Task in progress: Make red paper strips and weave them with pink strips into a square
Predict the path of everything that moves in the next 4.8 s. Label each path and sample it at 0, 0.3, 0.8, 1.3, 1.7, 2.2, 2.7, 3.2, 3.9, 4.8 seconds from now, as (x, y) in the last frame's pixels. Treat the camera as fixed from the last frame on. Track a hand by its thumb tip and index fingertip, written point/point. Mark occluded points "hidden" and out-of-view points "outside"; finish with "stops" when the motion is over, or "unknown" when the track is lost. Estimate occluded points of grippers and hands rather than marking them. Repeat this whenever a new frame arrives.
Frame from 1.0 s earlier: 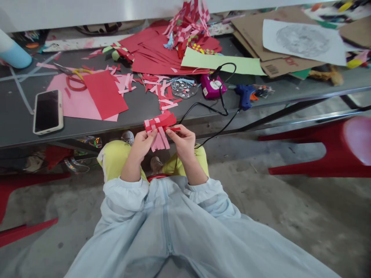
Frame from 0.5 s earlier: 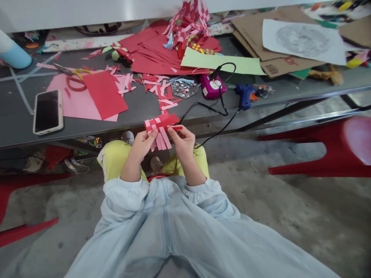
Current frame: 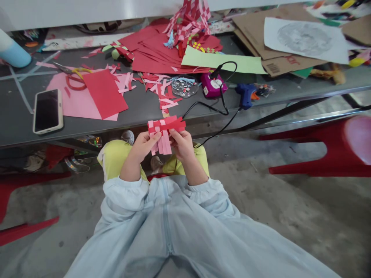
red and pink woven paper strips: (163, 131) (165, 130) (166, 132) (166, 132) (166, 132) (169, 133) (170, 136) (168, 136) stops
left hand: (163, 134)/(164, 140) (167, 136)/(165, 142) (169, 141)/(169, 145) (168, 140)/(168, 143) (169, 140)/(168, 145) (171, 144)/(161, 153) (171, 145)/(166, 153) (171, 144)/(172, 147) (169, 138)/(170, 142) (171, 141)/(172, 143)
right hand: (170, 129)/(170, 135) (171, 128)/(171, 134) (193, 117)/(180, 127) (184, 124)/(186, 127) (184, 127)/(188, 128) (188, 123)/(192, 121) (180, 127)/(181, 130) (182, 121)/(179, 126) (183, 124)/(183, 121) (178, 132)/(181, 135)

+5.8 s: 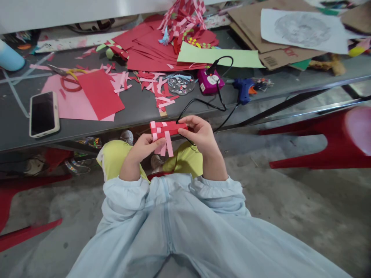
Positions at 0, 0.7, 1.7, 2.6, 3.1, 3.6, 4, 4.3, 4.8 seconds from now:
red and pink woven paper strips: (164, 132) (164, 131) (170, 134) (171, 141) (167, 141) (160, 131) (167, 143) stops
left hand: (168, 140)/(168, 144) (165, 136)/(173, 138) (165, 140)/(167, 131) (146, 129)/(154, 135) (159, 140)/(159, 145) (154, 127)/(156, 132) (164, 136)/(164, 144) (169, 142)/(164, 147) (168, 141)/(167, 144)
right hand: (177, 131)/(180, 124) (176, 127)/(180, 121) (168, 134)/(166, 132) (175, 145)/(166, 142) (171, 147)/(158, 148) (179, 132)/(170, 131) (183, 125)/(175, 127) (174, 131)/(176, 136) (177, 128)/(178, 134)

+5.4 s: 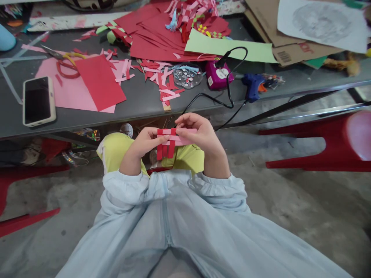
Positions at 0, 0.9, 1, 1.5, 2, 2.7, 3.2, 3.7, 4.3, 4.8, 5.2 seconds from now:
red and pink woven paper strips: (170, 140) (168, 131) (168, 131) (167, 127) (168, 127) (167, 125) (166, 122) (168, 121) (166, 120) (168, 122) (170, 121)
left hand: (173, 141)/(166, 144) (173, 128)/(169, 127) (173, 128)/(169, 127) (169, 123)/(165, 122) (171, 127)/(167, 125) (169, 125)/(166, 122) (171, 128)/(171, 126) (172, 127)/(171, 126) (170, 127)/(170, 126) (172, 128)/(171, 127) (173, 130)/(171, 128)
right hand: (176, 133)/(176, 125) (175, 125)/(178, 119) (175, 125)/(178, 119) (175, 124)/(180, 116) (175, 125)/(181, 118) (177, 123)/(177, 122) (175, 125)/(176, 127) (181, 117)/(181, 119) (182, 120)/(187, 117) (173, 122)/(174, 126) (176, 120)/(177, 128)

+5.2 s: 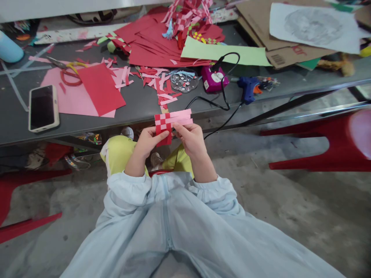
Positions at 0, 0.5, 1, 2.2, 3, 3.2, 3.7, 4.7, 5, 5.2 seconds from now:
red and pink woven paper strips: (168, 124) (169, 123) (172, 122) (174, 131) (175, 132) (175, 132) (172, 128) stops
left hand: (171, 133)/(169, 131) (169, 130)/(170, 133) (167, 127)/(169, 135) (163, 130)/(164, 127) (163, 133)/(163, 130) (168, 131)/(161, 134) (170, 132)/(166, 133) (165, 127)/(161, 131) stops
right hand: (173, 123)/(175, 131) (173, 123)/(176, 133) (173, 121)/(171, 124) (165, 130)/(166, 130) (170, 127)/(171, 128) (172, 126)/(172, 127) (163, 137)/(165, 137) (165, 137)/(166, 138) (165, 136)/(165, 137) (168, 131)/(169, 135)

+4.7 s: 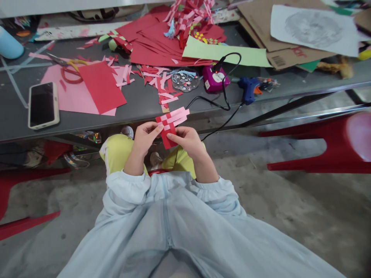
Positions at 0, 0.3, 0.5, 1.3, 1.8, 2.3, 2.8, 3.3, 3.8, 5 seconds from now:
red and pink woven paper strips: (169, 126) (169, 126) (170, 126) (172, 128) (169, 127) (169, 128) (170, 131) (174, 132) (176, 136) (177, 134)
left hand: (166, 126)/(162, 129) (166, 125)/(162, 129) (166, 126)/(163, 129) (167, 127)/(163, 132) (175, 134)/(171, 131) (174, 133)/(170, 130) (170, 130)/(165, 128) (169, 129)/(163, 125) (173, 135)/(165, 131) (168, 130)/(166, 128)
right hand: (165, 135)/(166, 137) (165, 135)/(166, 136) (169, 130)/(170, 134) (178, 123)/(179, 128) (174, 122)/(176, 129) (175, 122)/(175, 127) (174, 125)/(178, 132) (166, 134)/(167, 133) (169, 130)/(173, 134) (172, 128)/(174, 130)

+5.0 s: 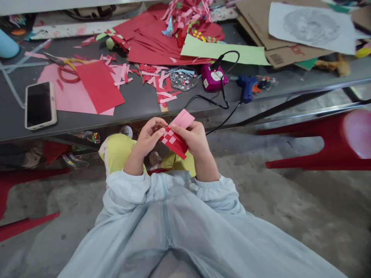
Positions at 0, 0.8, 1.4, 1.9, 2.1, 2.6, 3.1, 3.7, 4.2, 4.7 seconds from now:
red and pink woven paper strips: (176, 134) (171, 127) (169, 122) (170, 122) (170, 122) (170, 123) (170, 123) (170, 125) stops

